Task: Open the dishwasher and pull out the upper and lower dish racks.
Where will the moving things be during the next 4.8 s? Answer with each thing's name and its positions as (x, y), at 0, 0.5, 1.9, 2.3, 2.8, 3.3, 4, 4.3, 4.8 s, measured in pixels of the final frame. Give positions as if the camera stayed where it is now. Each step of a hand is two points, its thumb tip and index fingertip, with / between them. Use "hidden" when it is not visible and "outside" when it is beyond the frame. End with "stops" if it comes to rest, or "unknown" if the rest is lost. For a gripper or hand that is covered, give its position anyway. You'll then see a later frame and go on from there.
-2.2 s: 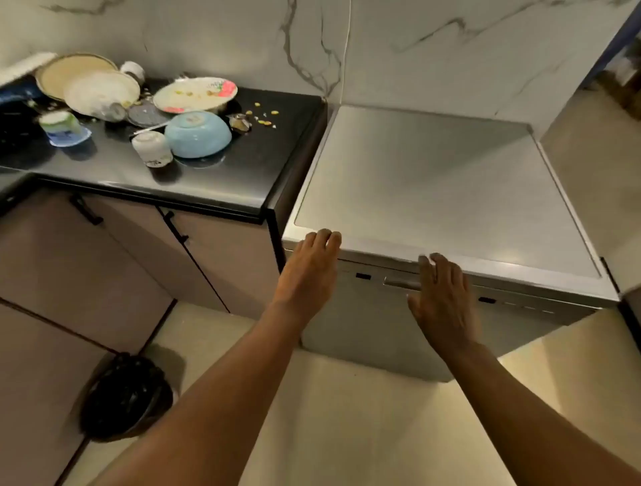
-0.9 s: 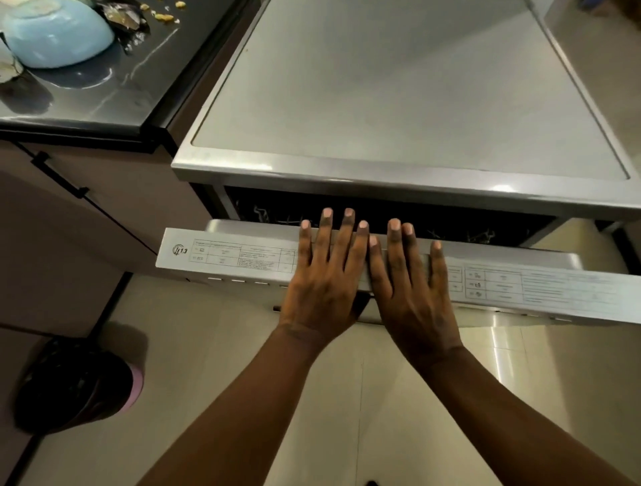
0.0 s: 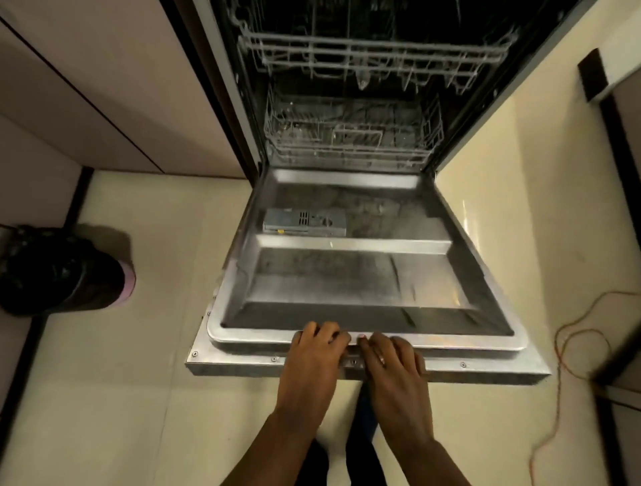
stainless steel dishwasher door: (356, 269) (347, 269) (341, 302) stops
lower wire dish rack: (353, 130) (353, 130) (353, 130) (353, 130) (352, 135) (352, 184) (347, 245) (349, 251) (349, 251)
left hand: (340, 370)/(348, 347) (321, 409)/(332, 382) (331, 190)/(339, 171) (336, 154)/(341, 128) (338, 162)/(341, 162) (333, 249)/(338, 250) (330, 301)/(344, 292) (339, 148)/(341, 126) (357, 62)/(355, 61)
right hand: (371, 366)/(365, 342) (351, 397)/(343, 379) (369, 216)/(371, 201) (367, 148)/(368, 126) (371, 171)/(366, 156) (374, 262)/(368, 250) (369, 336)/(361, 318) (375, 170)/(382, 133) (397, 76)/(392, 56)

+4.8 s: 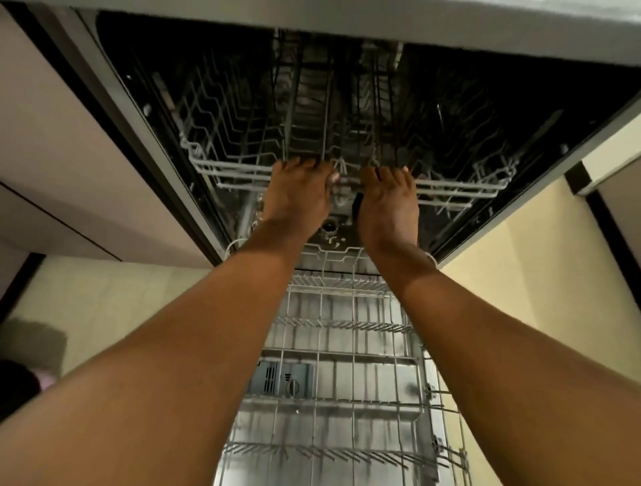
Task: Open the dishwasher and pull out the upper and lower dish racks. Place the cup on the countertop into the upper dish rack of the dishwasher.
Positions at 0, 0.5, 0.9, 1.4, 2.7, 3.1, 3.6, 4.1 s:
upper wire dish rack: (346, 130) (341, 233) (338, 320) (348, 320) (330, 225) stops
left hand: (328, 180)/(327, 176) (318, 352)/(317, 347) outside outside unknown
right hand: (377, 195)/(371, 173) (374, 394)/(363, 353) outside outside unknown

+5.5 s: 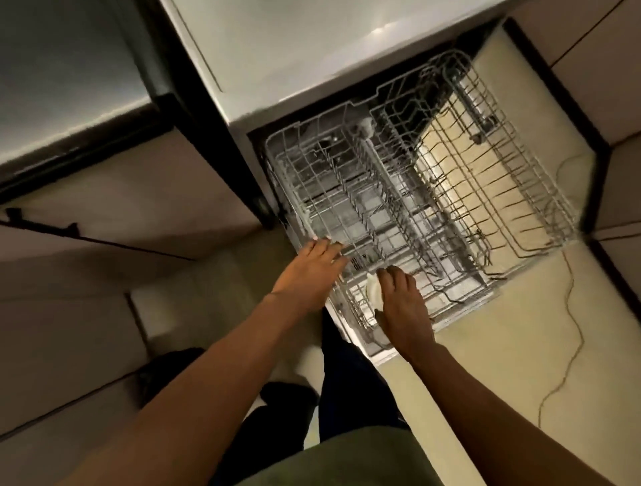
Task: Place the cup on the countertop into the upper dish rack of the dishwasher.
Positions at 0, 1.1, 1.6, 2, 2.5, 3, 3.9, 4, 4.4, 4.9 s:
white cup with green and blue bands: outside outside outside outside outside outside (120, 315) (199, 295) (360, 255) (350, 255)
left hand: (325, 275)/(349, 248) (253, 262)/(273, 236) outside outside outside outside (12, 354)/(9, 328) (91, 329)/(96, 300) (289, 244)/(315, 217) (301, 247)/(326, 229)
right hand: (379, 319)/(380, 276) (347, 274)/(336, 267) (123, 283)/(123, 259) outside outside outside (121, 351)/(57, 315) (191, 333)/(162, 286) (356, 282)/(356, 232) (364, 276)/(351, 237)

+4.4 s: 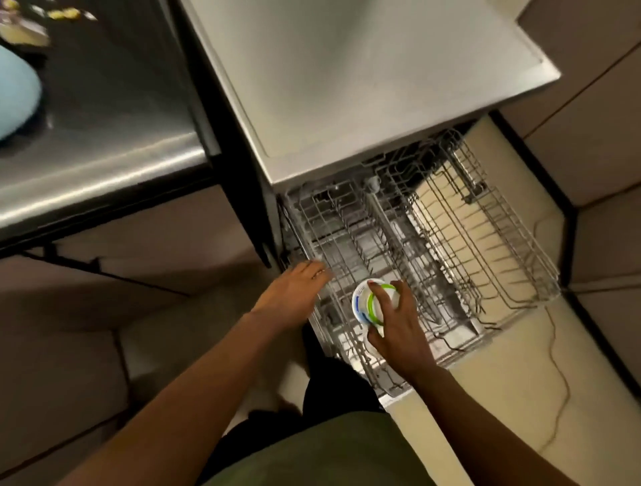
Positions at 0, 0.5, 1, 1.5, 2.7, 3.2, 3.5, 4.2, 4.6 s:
white cup with green and blue bands: (374, 303) (357, 300) stops
left hand: (309, 290)/(334, 266) (317, 292)/(340, 276) (304, 281)/(330, 261) (128, 341)/(139, 306) outside outside outside outside outside
right hand: (370, 329)/(372, 282) (370, 323)/(359, 284) (380, 318)/(364, 285) (256, 315)/(242, 299) outside outside outside outside outside

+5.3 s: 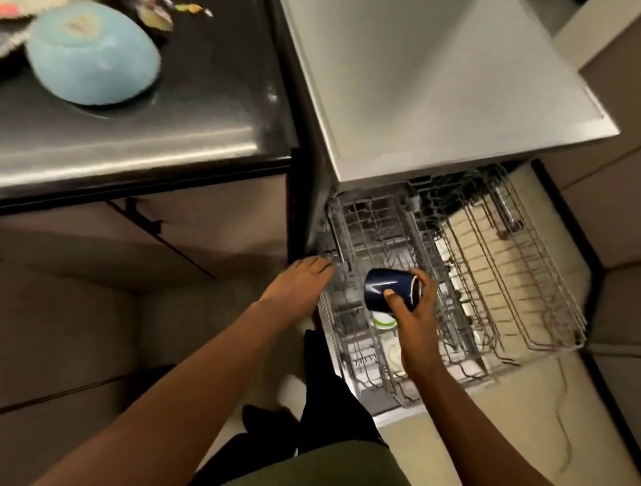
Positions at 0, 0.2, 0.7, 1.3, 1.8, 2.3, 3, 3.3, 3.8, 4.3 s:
dark blue cup: (391, 291) (402, 275) (372, 265) stops
left hand: (314, 282)/(337, 257) (349, 276)/(372, 254) (345, 280)/(362, 265) (319, 265)/(342, 240) (96, 324)/(96, 285) outside outside outside outside outside
right hand: (387, 292)/(407, 269) (392, 284)/(415, 258) (372, 285)/(368, 255) (390, 262)/(383, 245) (197, 299)/(189, 290) outside outside outside outside outside

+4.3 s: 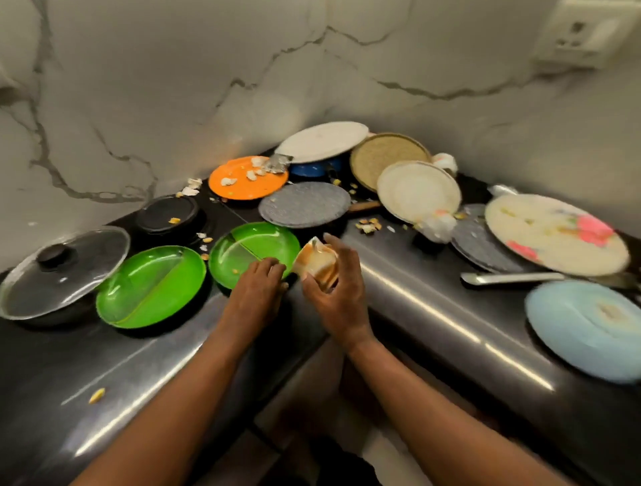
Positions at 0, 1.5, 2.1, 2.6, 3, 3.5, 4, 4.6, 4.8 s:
cream cup with orange pattern: (317, 264) outside outside outside stops
white cup with pink flower: (438, 226) (438, 226) (438, 226) (438, 226) (438, 226) (438, 226) (436, 225) (469, 243) (514, 309)
left hand: (281, 290)/(281, 275) outside outside outside (418, 427)/(422, 399) (463, 296)/(453, 264) (427, 300)/(412, 264) (424, 296)/(410, 264) (432, 304)/(430, 275)
right hand: (305, 275)/(323, 242) outside outside outside outside (517, 298)/(534, 276) (430, 243)/(453, 212) (462, 262)/(485, 227) (502, 331)/(536, 294)

